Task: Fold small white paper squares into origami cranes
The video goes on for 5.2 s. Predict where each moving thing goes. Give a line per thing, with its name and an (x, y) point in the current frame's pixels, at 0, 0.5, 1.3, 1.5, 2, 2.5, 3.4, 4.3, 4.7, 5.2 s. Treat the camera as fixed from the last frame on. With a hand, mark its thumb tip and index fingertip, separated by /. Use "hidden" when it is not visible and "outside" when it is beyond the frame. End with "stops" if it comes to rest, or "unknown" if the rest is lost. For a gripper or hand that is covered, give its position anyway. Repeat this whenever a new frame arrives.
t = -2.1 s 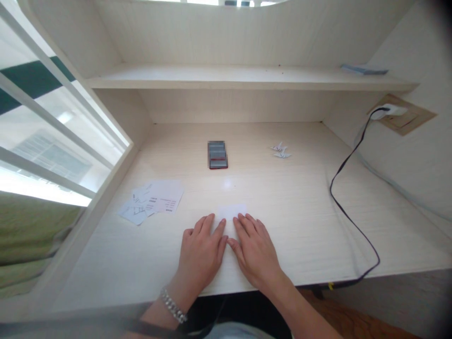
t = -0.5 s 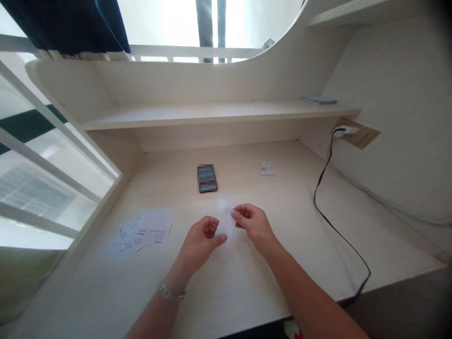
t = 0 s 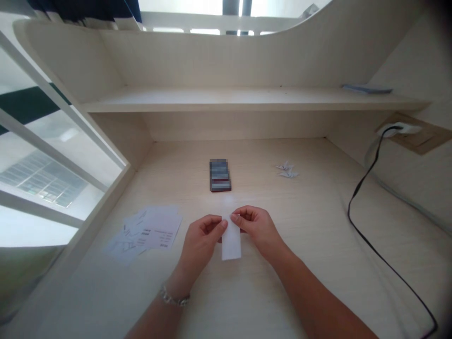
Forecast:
folded white paper: (231, 238) (233, 242) (228, 229) (228, 231) (226, 237) (225, 230) (229, 229) (233, 239) (226, 235) (225, 236)
right hand: (231, 218)/(233, 218) (235, 219)/(234, 220) (228, 231)/(227, 224) (229, 224)/(229, 226) (232, 228)/(229, 233) (238, 225)/(235, 228) (238, 218)/(237, 220) (239, 220)/(238, 223) (236, 221)/(235, 220) (237, 222)/(233, 221)

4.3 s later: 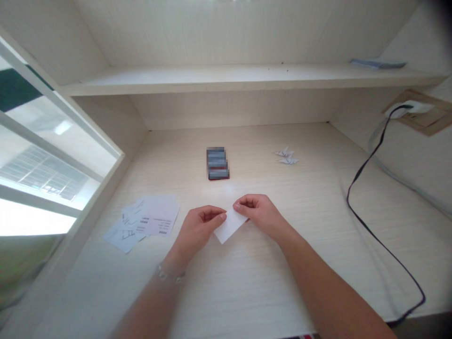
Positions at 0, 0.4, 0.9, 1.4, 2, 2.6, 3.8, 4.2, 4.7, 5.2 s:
folded white paper: (230, 224) (223, 220) (222, 222) (221, 223) (220, 225) (220, 227) (218, 225) stops
left hand: (226, 216)/(228, 215) (221, 212)/(222, 210) (222, 214)/(222, 210) (222, 214)/(223, 211) (220, 215)/(221, 211) (223, 217)/(225, 216) (219, 213)/(223, 211) (221, 213)/(221, 206) stops
right hand: (236, 206)/(235, 209) (233, 207)/(232, 207) (234, 207)/(230, 207) (232, 211)/(229, 209) (232, 216)/(227, 210) (227, 218)/(223, 218) (226, 216)/(223, 216) (226, 217)/(221, 217) (224, 220)/(222, 217) (223, 220)/(223, 217)

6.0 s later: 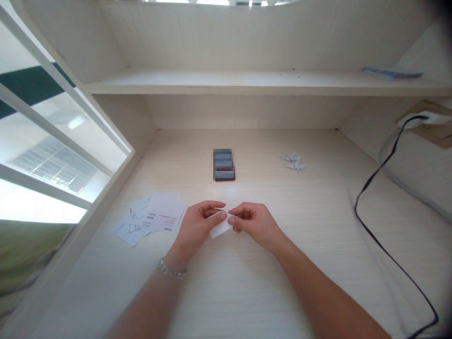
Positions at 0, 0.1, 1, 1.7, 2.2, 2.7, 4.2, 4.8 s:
folded white paper: (221, 225) (221, 225) (221, 225) (220, 217) (221, 215) (220, 214) stops
left hand: (226, 214)/(225, 206) (226, 214)/(225, 206) (227, 213)/(225, 211) (228, 213)/(223, 202) (230, 215)/(225, 203) (230, 214)/(224, 202) (225, 212)/(217, 202) (227, 213)/(219, 202)
right hand: (229, 221)/(229, 217) (230, 220)/(229, 216) (229, 220)/(228, 217) (229, 216)/(229, 213) (230, 214)/(230, 211) (231, 213)/(229, 211) (236, 212)/(234, 215) (236, 213)/(237, 223)

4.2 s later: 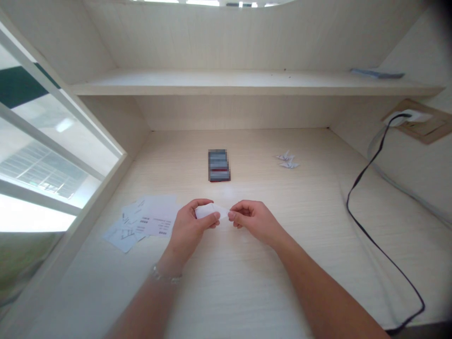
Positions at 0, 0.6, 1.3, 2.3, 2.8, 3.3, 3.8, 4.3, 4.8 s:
folded white paper: (212, 213) (213, 213) (217, 220) (214, 217) (214, 213) (215, 214) (213, 213) (215, 216) (218, 226)
left hand: (221, 213)/(212, 203) (222, 214)/(214, 204) (220, 211)/(221, 213) (225, 218)/(221, 210) (220, 214)/(215, 205) (221, 214)/(216, 206) (221, 214)/(215, 205) (225, 217)/(222, 210) (223, 214)/(225, 218)
right hand: (231, 213)/(230, 216) (232, 214)/(232, 224) (229, 216)/(229, 221) (227, 217)/(227, 222) (237, 205)/(234, 209) (232, 211)/(234, 225) (233, 210)/(234, 218) (230, 213)/(231, 223) (229, 217)/(229, 222)

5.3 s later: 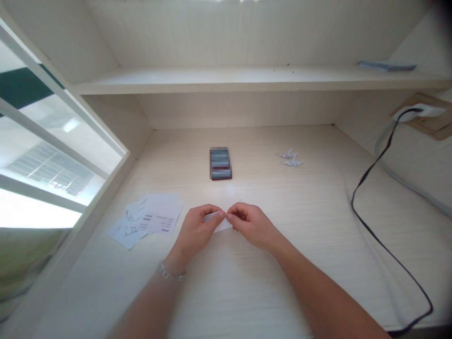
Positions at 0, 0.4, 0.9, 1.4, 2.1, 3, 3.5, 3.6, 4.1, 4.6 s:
folded white paper: (220, 223) (218, 223) (210, 215) (219, 218) (222, 239) (221, 228) (222, 225) (222, 225) (232, 216) (225, 222)
left hand: (225, 213)/(226, 217) (221, 213)/(222, 217) (209, 207)/(209, 208) (218, 210)/(218, 212) (225, 225)/(228, 230) (226, 215)/(225, 219) (224, 214)/(226, 213) stops
right hand: (230, 216)/(228, 222) (237, 224)/(237, 228) (238, 214)/(239, 218) (237, 218)/(237, 222) (233, 223)/(234, 226) (239, 208)/(242, 214) (228, 214)/(232, 224) (229, 211)/(232, 222) (232, 210)/(238, 221) (231, 212)/(233, 218)

